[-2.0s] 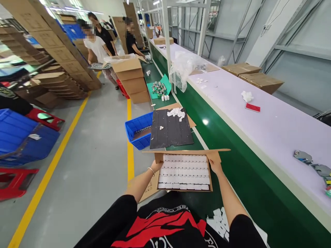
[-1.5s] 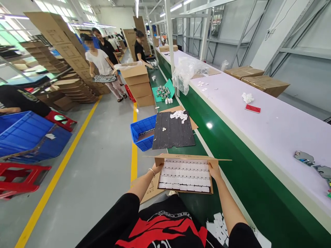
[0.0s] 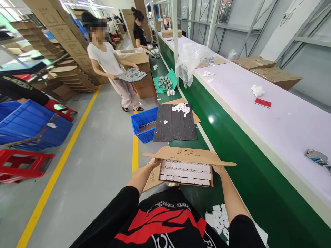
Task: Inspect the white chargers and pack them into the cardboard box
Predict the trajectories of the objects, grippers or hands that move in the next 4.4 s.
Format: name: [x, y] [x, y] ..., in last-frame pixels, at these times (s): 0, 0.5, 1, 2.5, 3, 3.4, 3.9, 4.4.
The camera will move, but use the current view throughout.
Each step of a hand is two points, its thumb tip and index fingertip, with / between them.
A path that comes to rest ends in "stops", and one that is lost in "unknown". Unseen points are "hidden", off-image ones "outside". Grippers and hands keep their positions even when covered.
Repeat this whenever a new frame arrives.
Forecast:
cardboard box of white chargers: [186, 167] [187, 168] [188, 167] [187, 174] [183, 178] [184, 175] [185, 174] [185, 171]
left hand: [167, 155]/[166, 150] [157, 156]/[161, 152] [174, 153]/[172, 150] unknown

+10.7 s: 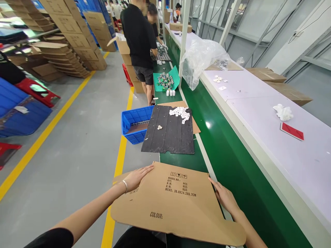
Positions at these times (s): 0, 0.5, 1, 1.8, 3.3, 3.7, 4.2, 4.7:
cardboard box of white chargers: [176, 200] [174, 205] [170, 210] [174, 212] [188, 199] [183, 193] [176, 188] [177, 189]
left hand: [141, 183]/[154, 168] [144, 175]/[153, 171] [163, 177]/[165, 170] [203, 191]/[205, 183] [199, 163]/[200, 156] [209, 163]/[220, 157] [210, 179]/[211, 175] [209, 180]/[209, 175]
right hand: [218, 192]/[208, 178] [214, 192]/[207, 178] [211, 200]/[206, 189] [203, 200]/[201, 190] [207, 182]/[208, 177] [205, 177]/[206, 175] stops

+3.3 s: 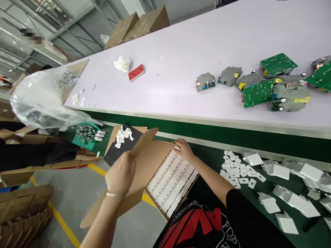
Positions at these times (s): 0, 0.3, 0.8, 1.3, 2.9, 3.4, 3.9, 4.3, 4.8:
left hand: [135, 159]/[133, 153] [149, 144]/[147, 132] [175, 141]/[174, 138] [176, 142]/[174, 139] unknown
right hand: [173, 147]/[171, 144] [173, 144]/[174, 142] [172, 142]/[173, 141] [173, 141]/[174, 141] [175, 139]/[175, 139] [175, 139]/[175, 139] [174, 139]/[175, 140] [177, 139]/[177, 141] [174, 140]/[175, 140]

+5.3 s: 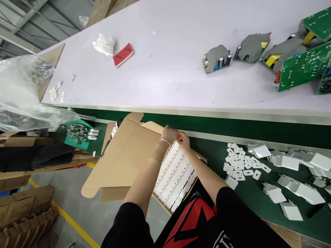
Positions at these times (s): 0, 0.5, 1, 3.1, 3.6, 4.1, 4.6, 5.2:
cardboard box of white chargers: [168, 174] [168, 173] [170, 170] hidden [173, 176] [174, 177] [179, 179] [181, 178]
left hand: [178, 138]/[175, 135] [175, 135]/[177, 136] [147, 175]/[146, 175] unknown

